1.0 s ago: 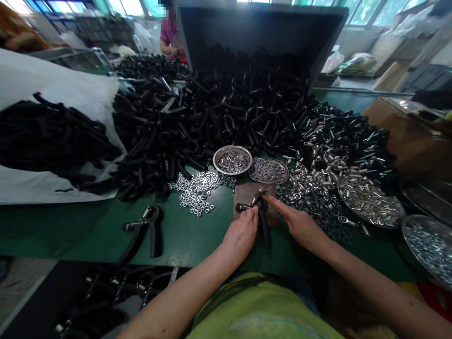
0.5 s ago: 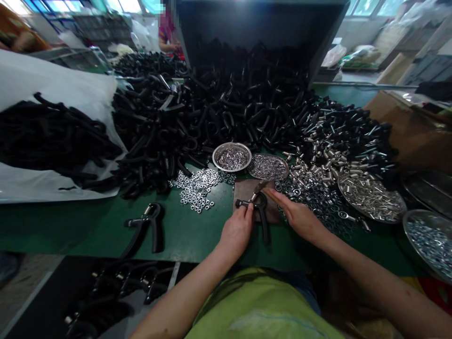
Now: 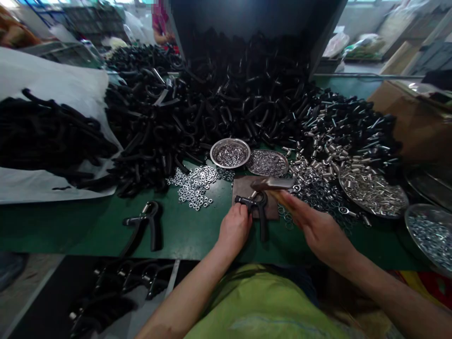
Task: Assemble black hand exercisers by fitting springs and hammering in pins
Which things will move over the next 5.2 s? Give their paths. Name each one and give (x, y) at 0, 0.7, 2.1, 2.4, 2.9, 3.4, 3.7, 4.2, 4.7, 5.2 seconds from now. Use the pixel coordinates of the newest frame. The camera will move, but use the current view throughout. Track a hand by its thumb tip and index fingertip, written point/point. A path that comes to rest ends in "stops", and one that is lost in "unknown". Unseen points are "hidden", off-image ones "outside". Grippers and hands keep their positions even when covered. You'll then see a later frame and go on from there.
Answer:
wooden-handled hammer: (281, 195) (320, 160) (325, 189) stops
black hand exerciser: (256, 210) (221, 201) (143, 218) stops
black exerciser handle: hidden hidden (271, 120) (218, 156) (213, 198) (209, 195) (235, 206) (248, 215) (261, 228) (262, 225)
metal spring: hidden hidden hidden hidden hidden (306, 165) (281, 204) (267, 209) stops
left hand: (249, 216)/(247, 214) (213, 206)/(209, 205) (279, 130)/(276, 124) (222, 152)/(217, 149) (213, 203)/(211, 204) (211, 200)/(209, 199) (251, 208)/(246, 203) (259, 219)/(258, 214) (274, 217)/(268, 219) (275, 222)/(268, 229)
right hand: (296, 219)/(280, 196) (321, 173)/(318, 160) (303, 168)/(299, 171) (295, 170)/(297, 172) (293, 173)/(292, 167) (305, 167)/(305, 168) (277, 208)/(277, 203) (266, 207)/(264, 205) (269, 208)/(266, 205) (275, 191)/(274, 194)

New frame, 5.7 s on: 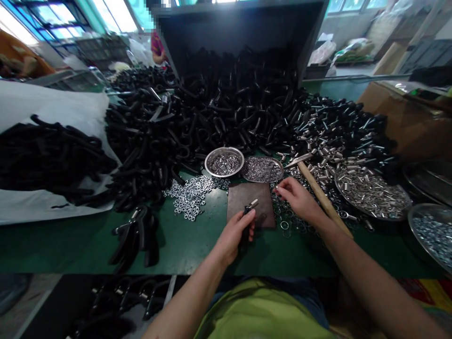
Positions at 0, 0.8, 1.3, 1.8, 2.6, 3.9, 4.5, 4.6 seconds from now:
black exerciser handle: (246, 223) (253, 225) (254, 212) (246, 213) stops
metal spring: (253, 204) hidden hidden (252, 191) (238, 191) (253, 199) stops
black-knobbed adjusting screw: hidden hidden hidden hidden (252, 201) (250, 215) stops
left hand: (255, 211)/(257, 219) (257, 203)/(262, 217) (261, 204)/(262, 217) (242, 191)/(255, 203) (241, 196)/(244, 200) (254, 222)/(245, 205) stops
right hand: (277, 189)/(277, 190) (262, 207)/(257, 208) (262, 208)/(256, 210) (312, 127)/(306, 125) (251, 200)/(250, 202) (234, 162)/(235, 165) (235, 166)/(233, 163) (242, 176)/(240, 173)

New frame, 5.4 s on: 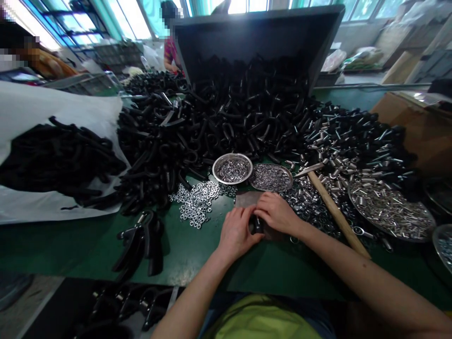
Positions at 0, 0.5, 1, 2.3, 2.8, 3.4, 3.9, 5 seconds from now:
wooden-handled hammer: (332, 206) (332, 206) (332, 206) (332, 206) (321, 189) (270, 231) (296, 207) (326, 205)
black exerciser handle: (254, 225) (258, 226) (244, 225) (257, 225) (254, 221) (255, 222) (255, 218) (277, 228)
metal spring: (262, 211) (263, 211) (248, 201) hidden (263, 209) (263, 208) (263, 207) (269, 203)
black-knobbed adjusting screw: (260, 229) (260, 229) (237, 207) hidden (260, 226) (260, 226) (261, 225) hidden
left hand: (261, 235)/(256, 208) (263, 235)/(259, 207) (236, 202)/(248, 208) (264, 233)/(258, 206) (263, 234)/(253, 213) (263, 234)/(253, 214) (263, 234)/(252, 214) (138, 175)/(144, 170)
right hand: (255, 209)/(256, 211) (260, 177)/(260, 178) (264, 200)/(260, 198) (267, 215)/(259, 213) (319, 190)/(320, 181) (284, 231)/(272, 209) (300, 212)/(296, 193) (273, 209)/(271, 209)

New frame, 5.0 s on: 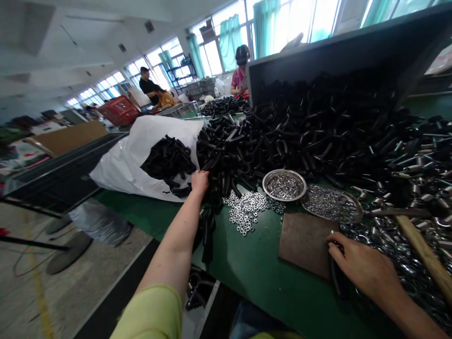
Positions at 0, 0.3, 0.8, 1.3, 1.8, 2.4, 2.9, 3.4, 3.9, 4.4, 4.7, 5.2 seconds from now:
wooden-handled hammer: (420, 247) (420, 247) (420, 247) (420, 247) (420, 247) (420, 247) (420, 247) (420, 247) (420, 247) (420, 247) (420, 247) (422, 236)
black exerciser handle: (335, 268) (334, 267) (334, 287) (322, 283) (320, 282) (312, 277) (310, 274) stops
black hooked exerciser handle: hidden (220, 169) (301, 244) (295, 242) (295, 254) (289, 259) (286, 255) (286, 255) (286, 257) (295, 242) (294, 237) (290, 239)
metal spring: (325, 233) (328, 232) (320, 242) (309, 242) (316, 245) (309, 241) (305, 239) stops
black-knobbed adjusting screw: hidden hidden (357, 274) (343, 264) hidden hidden (325, 260) stops
left hand: (207, 178)/(211, 174) (228, 179)/(225, 170) (343, 281)/(325, 260) (329, 274)/(303, 227) (329, 283)/(306, 231) (310, 243)/(308, 222) (280, 192)/(278, 189) (281, 185)/(278, 184) (302, 244)/(299, 246) (302, 244)/(300, 244) (299, 253)/(305, 249) (287, 262)/(303, 243)
right hand: (333, 242)/(328, 241) (332, 241)/(325, 239) (329, 258)/(323, 259) (338, 260)/(331, 256) (316, 249)/(320, 261) (309, 236)/(317, 244) (285, 187)/(286, 181) (300, 183)/(297, 183) (312, 229)/(305, 225) (300, 232)/(297, 230) (340, 236)/(325, 222) (417, 241)/(421, 227)

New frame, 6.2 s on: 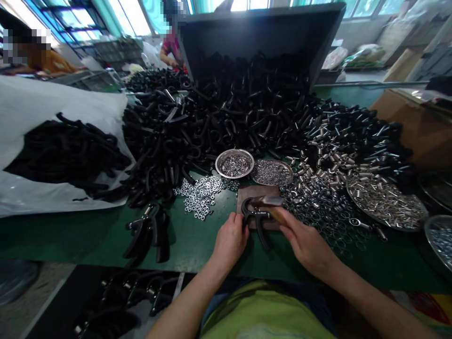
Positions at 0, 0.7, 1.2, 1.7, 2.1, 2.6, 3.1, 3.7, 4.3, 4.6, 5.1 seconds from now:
wooden-handled hammer: (278, 215) (293, 208) (324, 176) (335, 185) (335, 185) (335, 185) (335, 185) (335, 185) (313, 184) (306, 188) (282, 202)
black exerciser handle: (261, 230) (259, 227) (249, 218) (250, 216) (250, 215) (251, 218) (251, 220) (248, 223) (247, 224) stops
black hooked exerciser handle: (244, 212) (243, 212) (266, 217) (267, 221) stops
black-knobbed adjusting screw: (269, 216) (270, 211) (243, 205) hidden hidden hidden hidden hidden hidden hidden hidden
left hand: (244, 226)/(245, 222) (245, 224)/(245, 217) (270, 234)/(269, 219) (262, 173)/(263, 175) (268, 170)/(268, 171) (259, 209)/(259, 209) stops
right hand: (280, 228)/(270, 208) (290, 217)/(283, 199) (313, 186)/(306, 178) (268, 170)/(266, 173) (274, 167)/(269, 167) (266, 191)/(264, 192) (264, 194)/(261, 196) (295, 187)/(291, 182) (317, 189)/(311, 178) (304, 203)/(295, 181) (291, 210)/(278, 193)

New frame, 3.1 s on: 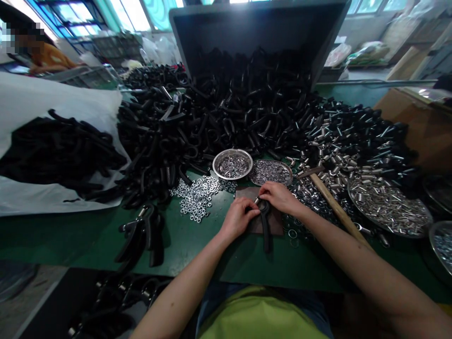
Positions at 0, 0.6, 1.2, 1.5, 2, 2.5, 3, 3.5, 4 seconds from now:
wooden-handled hammer: (335, 205) (335, 205) (315, 191) (307, 203) (281, 209) (282, 216) (283, 221) (324, 182) (322, 183)
black exerciser handle: (249, 223) (246, 226) (245, 228) (245, 228) (245, 231) (250, 217) (251, 217) (170, 209) (117, 241)
black hooked exerciser handle: (266, 224) (266, 223) (267, 223) (268, 223) (267, 225) (267, 228) (268, 227) (190, 210) (152, 247)
metal spring: (257, 201) (258, 201) (258, 201) (258, 200) (259, 202) (233, 198) (208, 194) (179, 190) hidden
left hand: (259, 212)/(258, 211) (260, 212)/(259, 212) (260, 212)/(258, 210) (261, 212)/(258, 211) (260, 212)/(257, 209) (251, 225)/(250, 222) (251, 225)/(250, 221) (177, 213)/(173, 213) (176, 187)/(173, 181)
right hand: (263, 196)/(260, 198) (295, 190)/(291, 185) (319, 193)/(312, 180) (305, 209)/(295, 185) (291, 214)/(277, 196) unknown

